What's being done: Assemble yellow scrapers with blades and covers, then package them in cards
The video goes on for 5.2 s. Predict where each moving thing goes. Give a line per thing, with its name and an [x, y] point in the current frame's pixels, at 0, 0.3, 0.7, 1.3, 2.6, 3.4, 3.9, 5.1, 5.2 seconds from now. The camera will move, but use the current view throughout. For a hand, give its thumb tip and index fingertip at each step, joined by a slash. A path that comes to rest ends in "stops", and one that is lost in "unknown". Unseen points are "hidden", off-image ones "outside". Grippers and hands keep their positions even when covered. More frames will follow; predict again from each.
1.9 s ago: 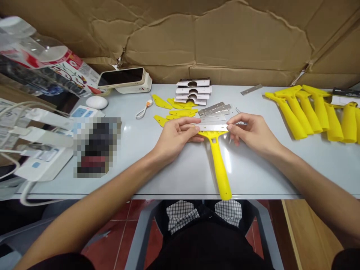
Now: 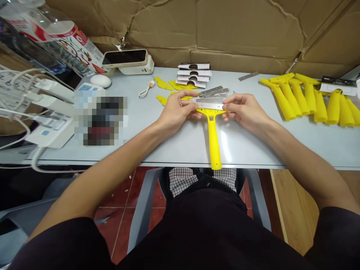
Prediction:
yellow plastic cover plate: [163, 100] [163, 100] [163, 100] [163, 100] hidden [208, 98] [211, 105] [213, 108] [213, 108]
left hand: [199, 105]/[197, 95] [200, 107]/[200, 100] [199, 106]/[196, 98] [202, 108]/[200, 100] [167, 97]/[176, 94] [193, 92]/[189, 93] [199, 99]/[197, 99] [201, 107]/[198, 100] [201, 108]/[199, 101]

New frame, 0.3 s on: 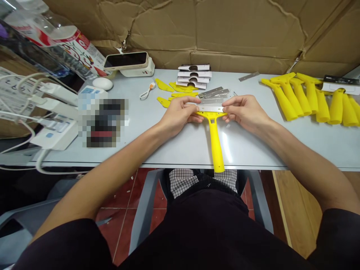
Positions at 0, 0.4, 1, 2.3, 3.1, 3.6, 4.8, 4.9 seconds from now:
yellow plastic cover plate: [164, 103] [164, 103] [164, 103] hidden [208, 99] [211, 106] [213, 109] [214, 109]
left hand: [200, 108]/[200, 101] [200, 108]/[196, 99] [203, 109]/[200, 102] [168, 98]/[176, 96] [193, 94]/[189, 95] [199, 100]/[198, 101] [201, 109]/[199, 101] [201, 110]/[199, 102]

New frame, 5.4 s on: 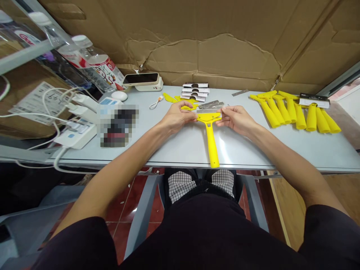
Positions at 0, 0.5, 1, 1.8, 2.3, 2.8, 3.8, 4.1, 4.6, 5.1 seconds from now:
left hand: [198, 118]/[191, 107] [199, 118]/[192, 108] [199, 116]/[193, 109] [201, 117]/[200, 119] [201, 116]/[201, 119] [201, 115]/[202, 118] [200, 116]/[201, 117] [200, 118]/[200, 120] [198, 118]/[196, 120] [197, 118]/[196, 119]
right hand: [217, 106]/[216, 113] [215, 112]/[218, 114] [216, 116]/[218, 113] [214, 115]/[218, 113] [215, 117]/[217, 113] [215, 117]/[217, 113] [216, 118]/[217, 114] [216, 119]/[217, 113] [237, 112]/[240, 114] [245, 114]/[243, 114]

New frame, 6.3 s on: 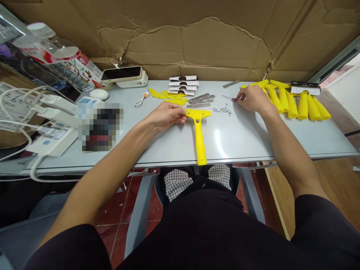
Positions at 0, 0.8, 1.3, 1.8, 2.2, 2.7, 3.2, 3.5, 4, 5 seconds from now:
yellow scraper handle: [200, 136] [199, 136] [200, 136] [203, 137] [204, 138] [204, 138] [205, 138] [204, 136] [201, 135] [184, 125]
metal scraper blade: [199, 108] [198, 108] [198, 109] [193, 110] [189, 110] [189, 111] [189, 110] [197, 108] [200, 105] [198, 103]
small metal screw: hidden hidden hidden [197, 112] [191, 112] [192, 113] [192, 114] [192, 113] [189, 109] hidden
left hand: [186, 113]/[186, 115] [188, 113]/[186, 114] [187, 113]/[187, 115] [191, 114]/[190, 116] [191, 114]/[190, 116] [193, 114]/[190, 117] [193, 114]/[190, 117] [191, 111]/[190, 114] [189, 108]/[189, 111] [193, 120]/[198, 108]
right hand: [239, 101]/[236, 100] [233, 108]/[229, 110] [232, 107]/[229, 110] [198, 113]/[195, 114] [193, 114]/[191, 114] [192, 114]/[193, 114] [192, 115]/[192, 114] [193, 107]/[195, 106] [198, 112]/[201, 110] [199, 112]/[203, 110]

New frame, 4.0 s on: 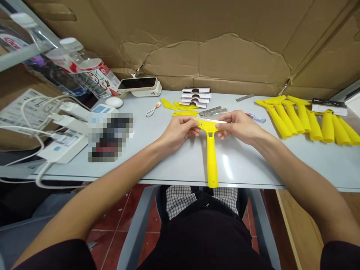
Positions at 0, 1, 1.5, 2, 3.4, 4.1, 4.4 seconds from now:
yellow scraper handle: [211, 153] [195, 140] [194, 140] [195, 138] [188, 139] stops
metal scraper blade: [213, 121] [211, 118] [212, 117] [212, 118] [205, 112] stops
yellow plastic cover plate: [210, 126] [208, 123] [209, 122] [209, 122] [202, 117] stops
small metal screw: [201, 124] hidden hidden hidden [196, 115] stops
left hand: [201, 123]/[201, 126] [204, 135]/[210, 122] [207, 135]/[209, 120] [205, 134]/[207, 121] [205, 128]/[194, 136] [203, 133]/[192, 134] [204, 133]/[193, 130]
right hand: [211, 128]/[214, 126] [211, 127]/[216, 126] [212, 126]/[216, 126] [209, 126]/[218, 125] [242, 123]/[240, 123] [241, 124]/[239, 125] [237, 121]/[239, 123]

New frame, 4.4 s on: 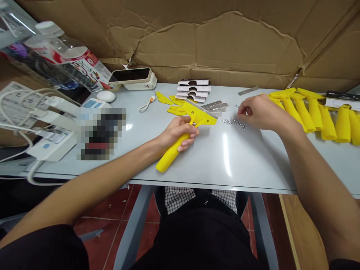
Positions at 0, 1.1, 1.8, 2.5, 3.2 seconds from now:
small metal screw: [238, 116] [211, 125] stops
left hand: [199, 131]/[187, 128] [203, 135]/[195, 132] [204, 137]/[196, 135] [204, 141]/[197, 137] [204, 139]/[194, 135]
right hand: [238, 118]/[240, 119] [211, 125]/[214, 129] [213, 124]/[213, 128] [202, 131]/[216, 121] [203, 125]/[216, 119]

